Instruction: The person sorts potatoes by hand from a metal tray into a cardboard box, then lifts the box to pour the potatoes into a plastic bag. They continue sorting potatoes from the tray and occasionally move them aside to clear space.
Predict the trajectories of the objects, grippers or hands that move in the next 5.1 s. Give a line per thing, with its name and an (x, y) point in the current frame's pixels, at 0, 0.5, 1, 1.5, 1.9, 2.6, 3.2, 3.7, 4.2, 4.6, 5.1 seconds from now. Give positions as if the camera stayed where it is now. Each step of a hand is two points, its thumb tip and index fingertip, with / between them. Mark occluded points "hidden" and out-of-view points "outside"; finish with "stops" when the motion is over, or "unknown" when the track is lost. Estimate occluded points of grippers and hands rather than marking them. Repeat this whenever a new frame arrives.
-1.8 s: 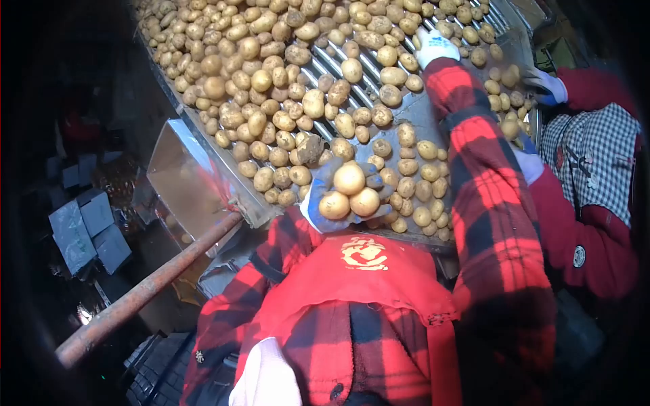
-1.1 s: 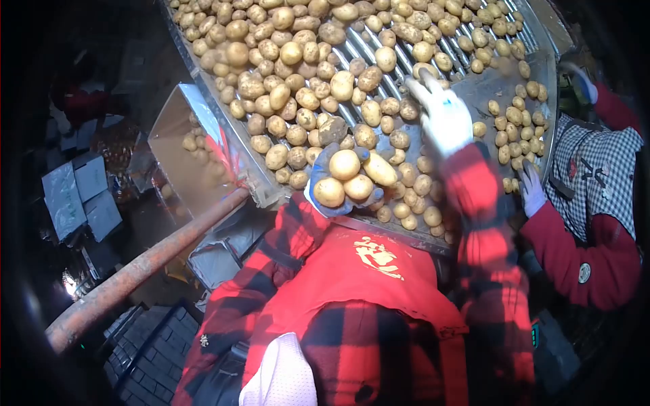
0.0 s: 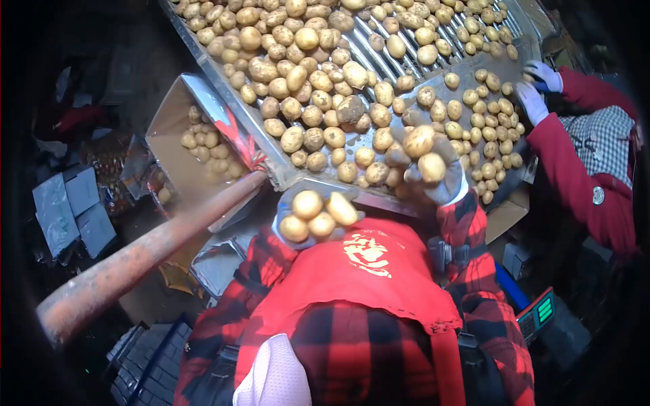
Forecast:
handful of yellow potatoes: (317, 215) (193, 194) hidden hidden hidden hidden hidden hidden hidden hidden hidden
mud-caked potato: (350, 110) (350, 110) (350, 110) (350, 110) (350, 110) (350, 110) (350, 110) (350, 110) (391, 135) (321, 202) (312, 237)
pair of yellow potatoes: hidden hidden hidden hidden hidden (328, 184) (318, 184) (307, 187) (221, 220) hidden hidden
left hand: (294, 213)/(323, 194) (180, 207)/(191, 198) (153, 217)/(160, 209) (190, 192)/(202, 179) (314, 209)/(330, 210) (326, 152)/(344, 154) (317, 169)/(333, 155) (291, 159)/(324, 152) (235, 213)/(238, 197) (318, 224)/(311, 184) (316, 260)/(317, 216)
right hand: (439, 141)/(415, 129) (241, 207)/(239, 201) (281, 246)/(275, 226) (323, 207)/(324, 183) (391, 149)/(402, 135) (361, 71)/(355, 51) (430, 87)/(437, 65) (372, 189)/(365, 160) (379, 131)/(372, 129) (334, 193)/(315, 210) (305, 242)/(316, 225)

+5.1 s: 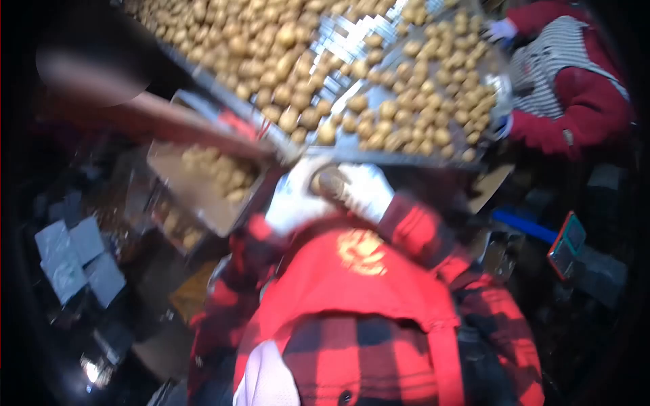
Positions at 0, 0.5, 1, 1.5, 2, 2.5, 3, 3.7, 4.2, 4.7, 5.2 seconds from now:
mud-caked potato: (327, 183) (323, 185) (315, 184) (310, 182) (281, 166) (314, 177) (288, 187) (343, 182) (311, 208) (278, 233) (271, 242)
left hand: (336, 206)/(328, 160) (340, 200)/(318, 168) (331, 203)/(307, 162) (315, 199)/(309, 160) (297, 181)/(278, 134) (298, 175)/(300, 160) (299, 183)/(290, 160) (332, 159)/(349, 160) (301, 175)/(308, 191) (268, 208)/(278, 213) (259, 244)/(266, 226)
right hand: (322, 184)/(329, 180) (314, 163)/(317, 163) (310, 171)/(308, 171) (306, 172)/(295, 175) (327, 144)/(320, 151) (323, 153)/(299, 179) (341, 175)/(346, 160) (414, 77)/(416, 60) (331, 183)/(326, 154) (399, 128)/(410, 114) (240, 209)/(210, 192)

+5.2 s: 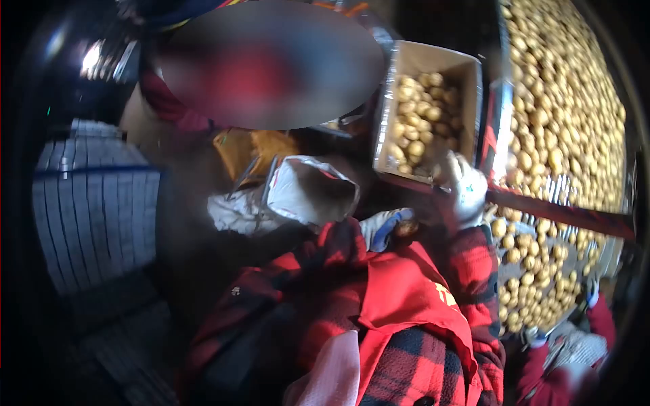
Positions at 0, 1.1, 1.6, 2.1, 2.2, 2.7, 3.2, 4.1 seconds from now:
mud-caked potato: (404, 229) (349, 27) hidden hidden hidden hidden hidden hidden
left hand: (403, 222)/(416, 217) (343, 16)/(349, 17) (371, 62)/(379, 61) (472, 223)/(469, 225) (474, 253)/(474, 251) (513, 269)/(510, 262) (547, 275)/(541, 274) (547, 239)/(545, 246)
right hand: (440, 196)/(450, 162) (443, 297)/(449, 290) (485, 258)/(494, 248) (487, 241)/(505, 230) (491, 257)/(506, 247) (530, 271)/(544, 272) (561, 264)/(564, 263) (574, 239)/(578, 227)

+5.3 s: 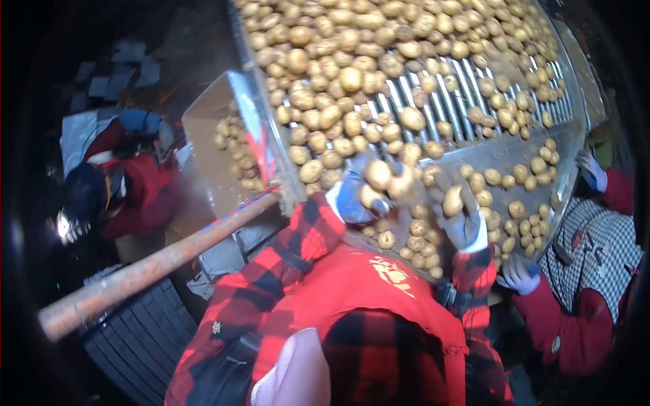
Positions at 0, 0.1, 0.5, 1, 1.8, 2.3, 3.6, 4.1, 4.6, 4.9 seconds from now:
handful of yellow potatoes: (384, 184) (373, 214) (223, 220) (204, 218) hidden hidden hidden hidden hidden hidden
oval yellow potato: (453, 201) (429, 226) (245, 249) hidden hidden hidden hidden hidden hidden hidden
handful of small potatoes: hidden hidden hidden hidden hidden hidden hidden (342, 216) (338, 215) (320, 231)
left hand: (372, 172)/(394, 165) (371, 232)/(385, 189) (222, 225)/(232, 205) (196, 217)/(201, 204) (182, 162)/(183, 153) (269, 234)/(285, 234) (357, 201)/(376, 196) (350, 205)/(365, 195) (338, 196)/(359, 192) (321, 213)/(339, 208)
right hand: (464, 186)/(447, 173) (434, 215)/(417, 199) (239, 243)/(237, 244) (304, 236)/(303, 225) (338, 257)/(348, 241) (424, 250)/(435, 235) (407, 176)/(418, 163) (380, 116)/(381, 108) (383, 153)/(381, 141) (389, 162)/(386, 150)

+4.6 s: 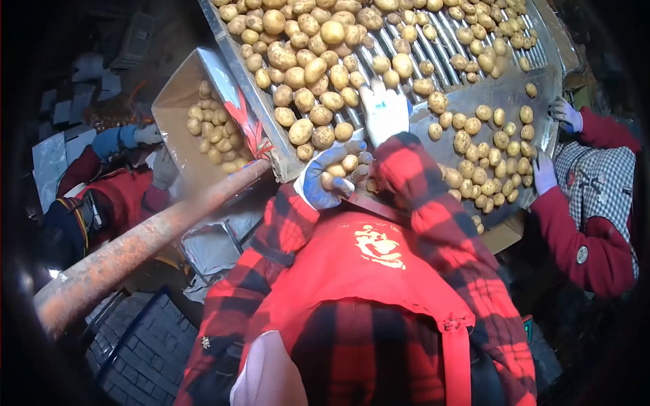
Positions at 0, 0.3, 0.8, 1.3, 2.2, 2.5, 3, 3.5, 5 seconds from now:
handful of small potatoes: (339, 171) (322, 191) (308, 193) (339, 181) (308, 198) (324, 202) (339, 208) (231, 257) hidden
left hand: (337, 150)/(357, 144) (320, 171)/(338, 163) (301, 170)/(318, 165) (335, 159)/(359, 144) (291, 180)/(314, 162) (312, 179)/(331, 181) (325, 181)/(352, 178) (217, 249)/(218, 241) (220, 134)/(222, 127)
right hand: (374, 104)/(370, 92) (381, 112)/(377, 100) (357, 147)/(358, 129) (437, 139)/(433, 124) (372, 188)/(366, 184) (367, 188)/(369, 165) (406, 152)/(405, 136) (211, 223)/(189, 219) (368, 254)/(366, 241)

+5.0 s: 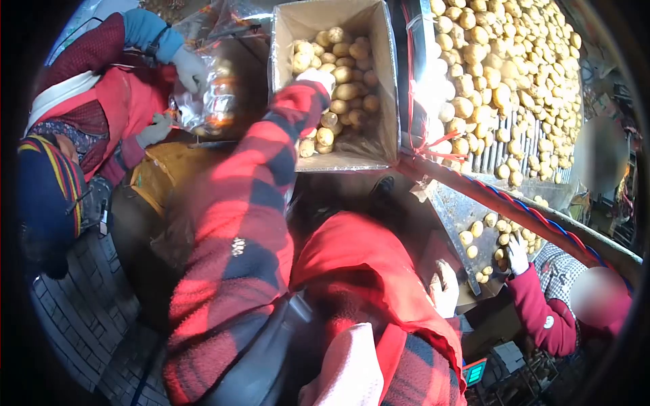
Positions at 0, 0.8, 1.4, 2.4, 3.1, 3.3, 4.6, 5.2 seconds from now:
left hand: (327, 93)/(329, 86) (155, 188)/(162, 179) (343, 123)/(332, 118) (402, 240)/(414, 233) (517, 186)/(519, 176) (546, 137)/(546, 125) (547, 119)/(548, 106) (523, 173)/(535, 160)
right hand: (436, 275)/(437, 264) (420, 242)/(420, 226) (452, 256)/(458, 244) (452, 234)/(456, 221) (527, 176)/(534, 167) (557, 158)/(565, 149) (548, 131)/(557, 130) (531, 187)/(542, 181)

